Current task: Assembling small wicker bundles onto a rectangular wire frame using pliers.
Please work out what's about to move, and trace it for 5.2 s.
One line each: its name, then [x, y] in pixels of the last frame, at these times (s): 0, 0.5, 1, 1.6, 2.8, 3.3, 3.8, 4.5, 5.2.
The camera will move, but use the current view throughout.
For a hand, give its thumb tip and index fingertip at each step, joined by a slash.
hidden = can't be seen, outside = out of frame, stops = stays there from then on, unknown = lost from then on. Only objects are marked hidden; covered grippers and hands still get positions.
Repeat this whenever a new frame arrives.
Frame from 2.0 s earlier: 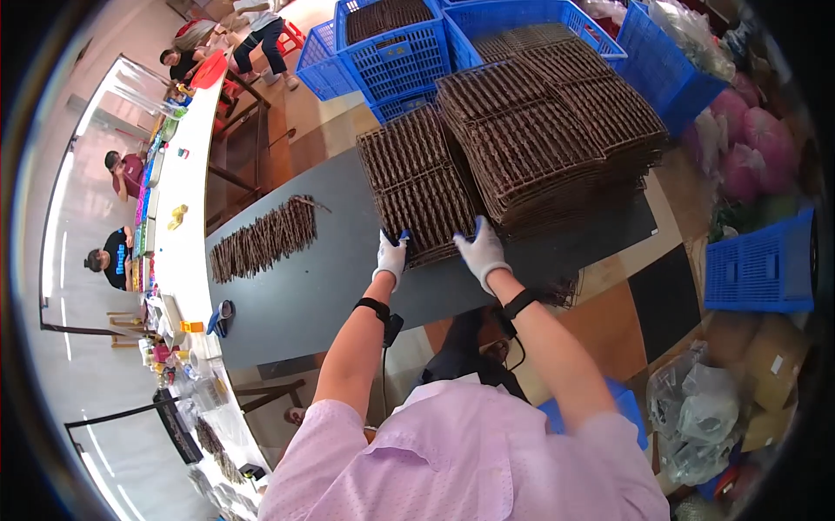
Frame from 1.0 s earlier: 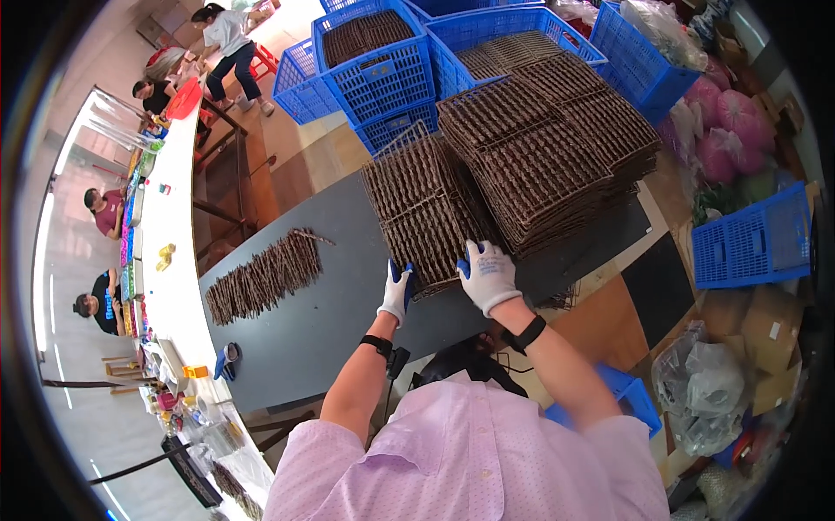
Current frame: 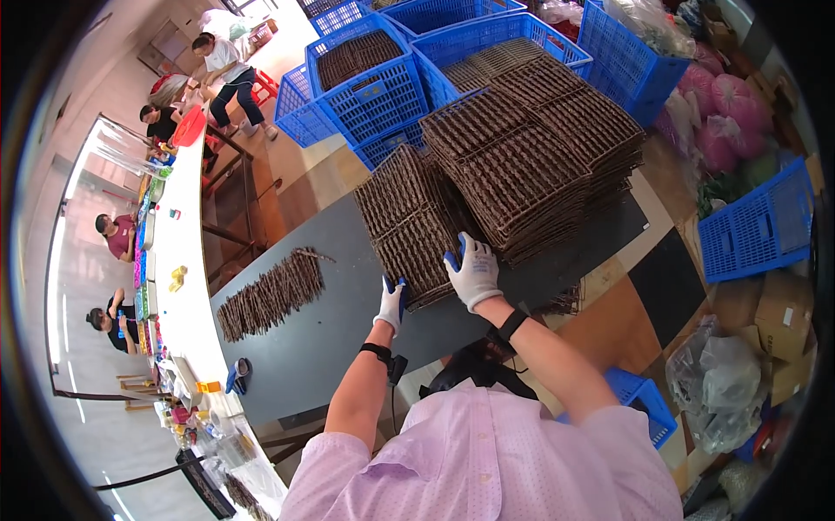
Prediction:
rectangular wire frame: [407, 224] [409, 222] [399, 226] [413, 228] [335, 236] [316, 344] [356, 351] [359, 343] [354, 340]
bunch of brown wicker sticks: hidden hidden hidden hidden hidden hidden [386, 327] [385, 324] [368, 315]
left hand: [403, 281]/[390, 267] [402, 282]/[383, 266] [399, 284]/[388, 268] [397, 260]/[387, 254] [307, 292]/[298, 273] [288, 371]/[292, 347] [345, 352]/[325, 334] [345, 339]/[325, 326] [346, 337]/[328, 323]
right hand: [445, 256]/[462, 234] [441, 253]/[458, 233] [430, 261]/[433, 239] [455, 256]/[468, 240] [476, 263]/[476, 243] [355, 292]/[354, 291] [398, 320]/[403, 316] [409, 324]/[420, 325] [386, 344]/[347, 319]

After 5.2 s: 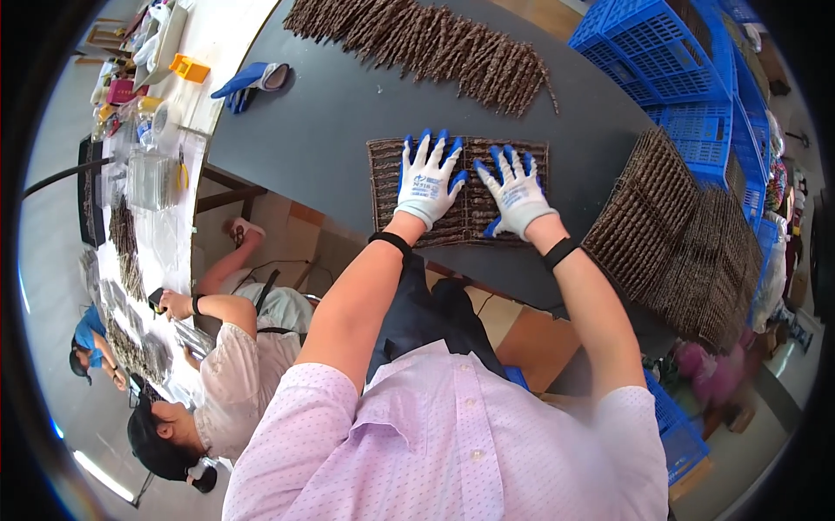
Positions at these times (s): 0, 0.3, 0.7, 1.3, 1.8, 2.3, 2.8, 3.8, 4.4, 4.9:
bunch of brown wicker sticks: [508, 188] [505, 185] [508, 178] [505, 183] [506, 182] [508, 178] [508, 176] [583, 159] [550, 92] [543, 87]
right hand: [492, 232]/[480, 163] [494, 221]/[483, 156] [495, 205]/[485, 146] [487, 198]/[480, 153] [487, 203]/[484, 165] [488, 197]/[483, 163] [486, 194]/[483, 158] [577, 155]/[585, 139] [542, 69]/[571, 80] [554, 105]/[570, 101]

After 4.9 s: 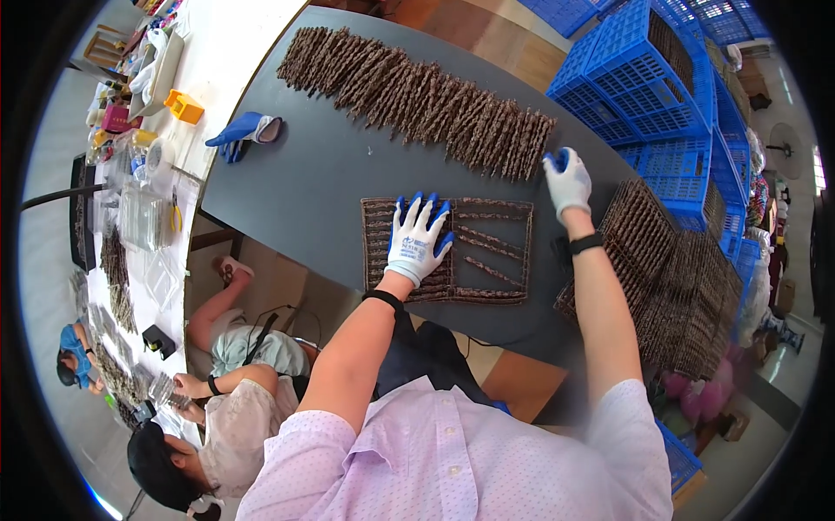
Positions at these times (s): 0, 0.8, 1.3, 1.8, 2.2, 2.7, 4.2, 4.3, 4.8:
small bunch of brown wicker sticks: [492, 244] [494, 246] [494, 238] [491, 236] [494, 242] [498, 248] [537, 149] [537, 149] hidden
right hand: [542, 162]/[557, 156] [497, 256]/[492, 241] [495, 259]/[496, 218] [525, 206]/[527, 189] [477, 268]/[485, 213] [490, 258]/[482, 224] [481, 279]/[489, 245] [473, 303]/[476, 272] [475, 303]/[477, 285]

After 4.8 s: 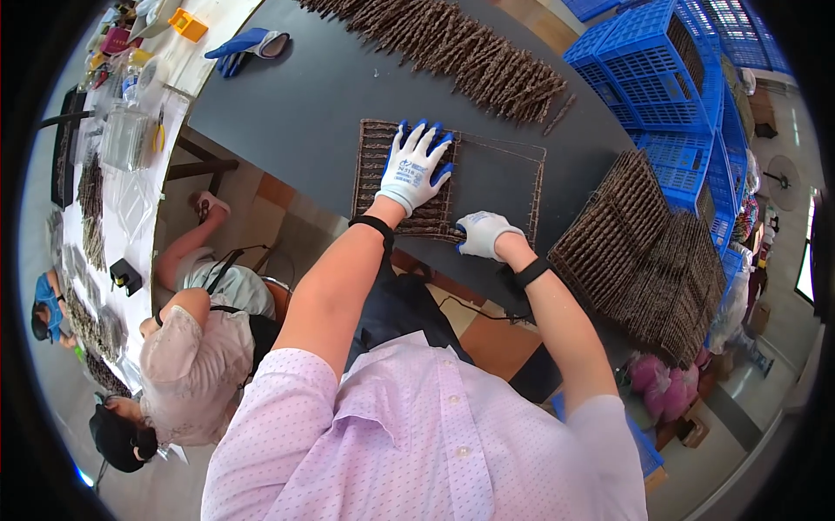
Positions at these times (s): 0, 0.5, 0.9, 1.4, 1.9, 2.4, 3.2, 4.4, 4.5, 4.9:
few brown wicker sticks: [483, 237] [480, 236] [478, 241] [478, 239] [476, 240] [475, 245] [517, 187] [512, 94] stops
right hand: [461, 249]/[464, 231] [463, 243]/[464, 234] [460, 246]/[461, 234] [458, 238]/[460, 239] [458, 242]/[461, 243] [460, 247]/[462, 247] [513, 189]/[510, 182] [499, 75]/[534, 87] [498, 74]/[533, 86] [510, 134]/[523, 133]

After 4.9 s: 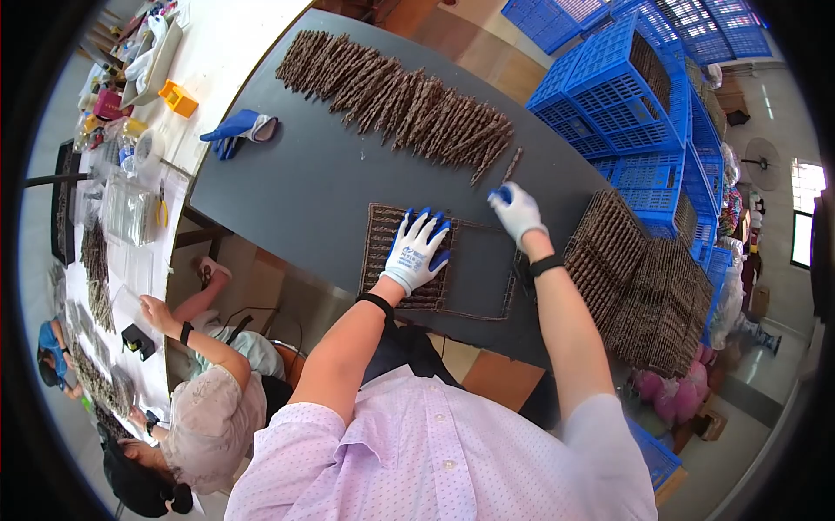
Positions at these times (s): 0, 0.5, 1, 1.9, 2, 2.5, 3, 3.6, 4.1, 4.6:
rectangular wire frame: [444, 263] [397, 256] [349, 242] [382, 251] [385, 252] [392, 255] [402, 253] stops
bunch of brown wicker sticks: hidden hidden hidden [427, 251] [430, 253] [435, 252] [447, 250] [445, 242] stops
left hand: [445, 255]/[447, 226] [407, 253]/[427, 235] [376, 224]/[340, 197] [406, 243]/[385, 213] [406, 247]/[389, 218] [406, 240]/[393, 217] stops
right hand: [490, 195]/[502, 191] [455, 259]/[451, 249] [390, 300]/[396, 289] [460, 241]/[465, 238] [463, 240]/[466, 236] [474, 242]/[476, 238] [480, 237]/[492, 229] [444, 283]/[437, 225] [443, 278]/[433, 222] [441, 266]/[439, 224]

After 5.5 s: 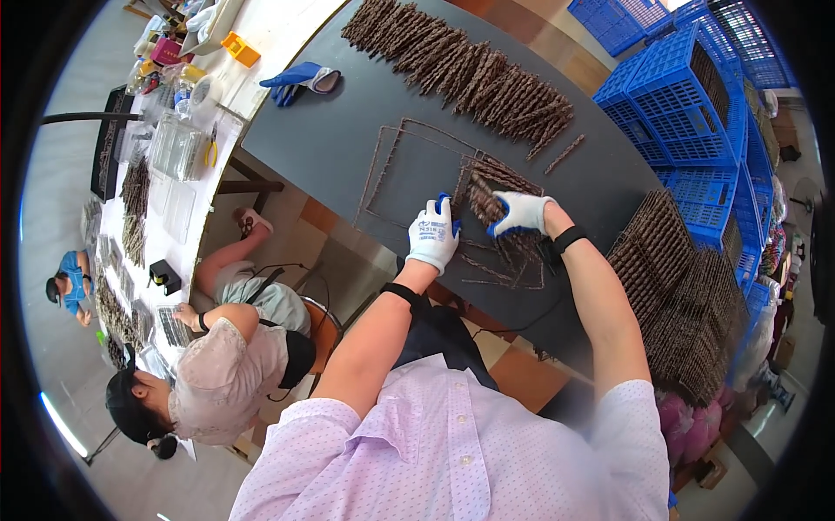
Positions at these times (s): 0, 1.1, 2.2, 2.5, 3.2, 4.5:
rectangular wire frame: [457, 198] [445, 194] [440, 195] [439, 189] stops
bunch of brown wicker sticks: [502, 219] [598, 190] [562, 149] stops
few brown wicker sticks: [485, 275] [485, 275] [485, 275] [461, 258] [460, 244] [459, 225]
left hand: [456, 227]/[445, 200] [447, 224]/[436, 198] [441, 211]/[425, 193] stops
right hand: [489, 232]/[492, 190] [599, 167]/[597, 171] [546, 181]/[560, 165] [461, 246]/[473, 224] [448, 254]/[448, 250] [472, 231]/[466, 216]

